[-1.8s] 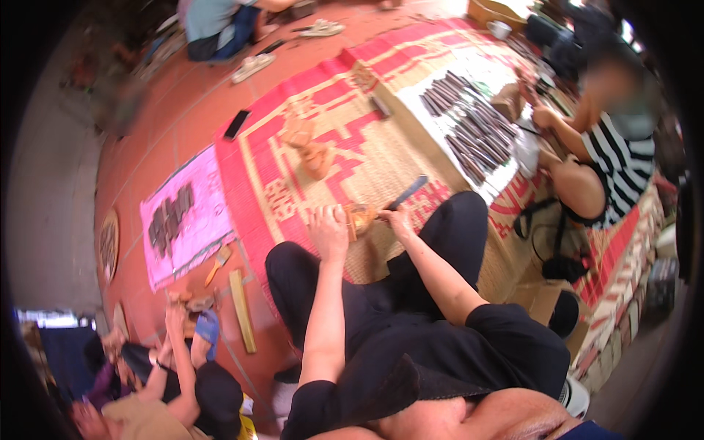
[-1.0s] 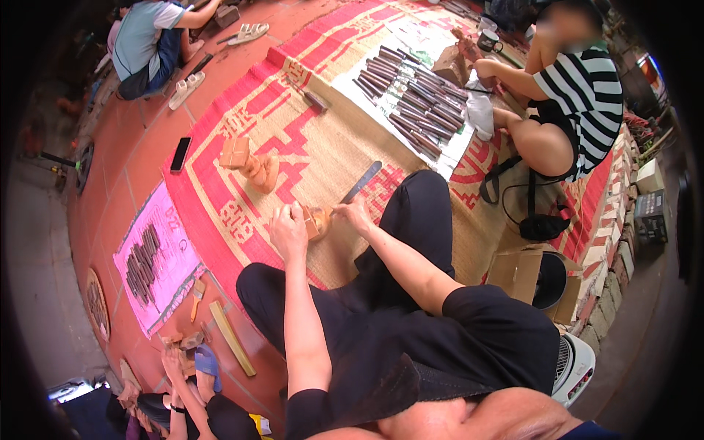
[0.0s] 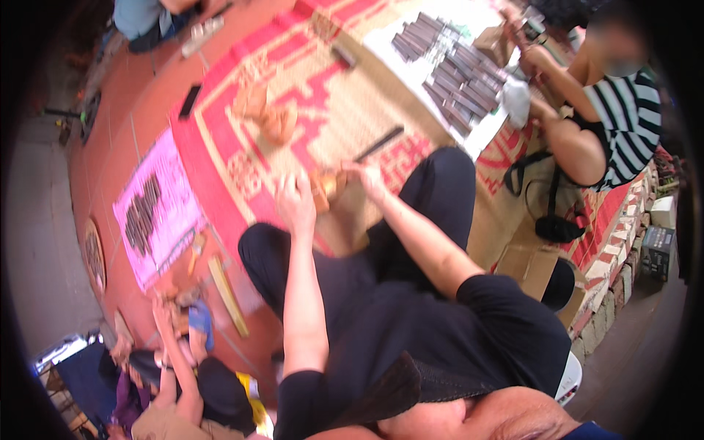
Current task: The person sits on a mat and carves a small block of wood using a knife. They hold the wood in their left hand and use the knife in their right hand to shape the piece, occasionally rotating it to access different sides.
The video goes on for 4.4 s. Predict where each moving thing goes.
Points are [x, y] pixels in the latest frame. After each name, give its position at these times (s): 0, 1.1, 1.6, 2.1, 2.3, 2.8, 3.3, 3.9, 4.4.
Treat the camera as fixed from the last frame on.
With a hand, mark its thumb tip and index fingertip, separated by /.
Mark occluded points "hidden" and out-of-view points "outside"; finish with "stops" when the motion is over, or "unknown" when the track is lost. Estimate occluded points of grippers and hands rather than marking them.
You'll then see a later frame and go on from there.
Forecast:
left hand: [303, 175]/[302, 179] [306, 165]/[304, 173] stops

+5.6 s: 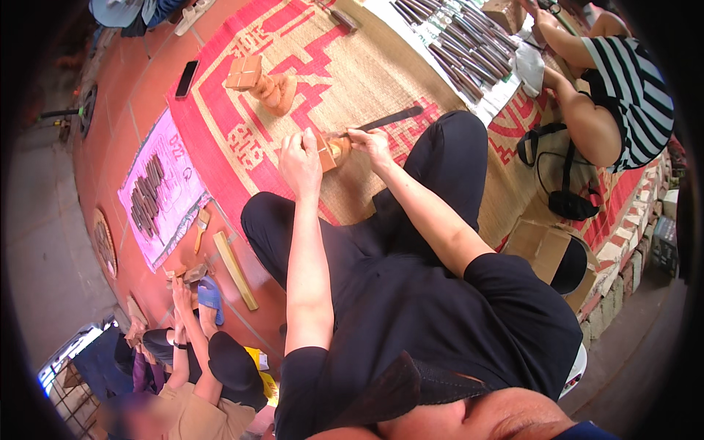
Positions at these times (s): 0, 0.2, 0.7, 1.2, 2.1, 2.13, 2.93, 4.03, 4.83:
long dark carving knife: [383, 122] [390, 119] [380, 117] [388, 117] [367, 112] [365, 112] [373, 113] [372, 115] [375, 118]

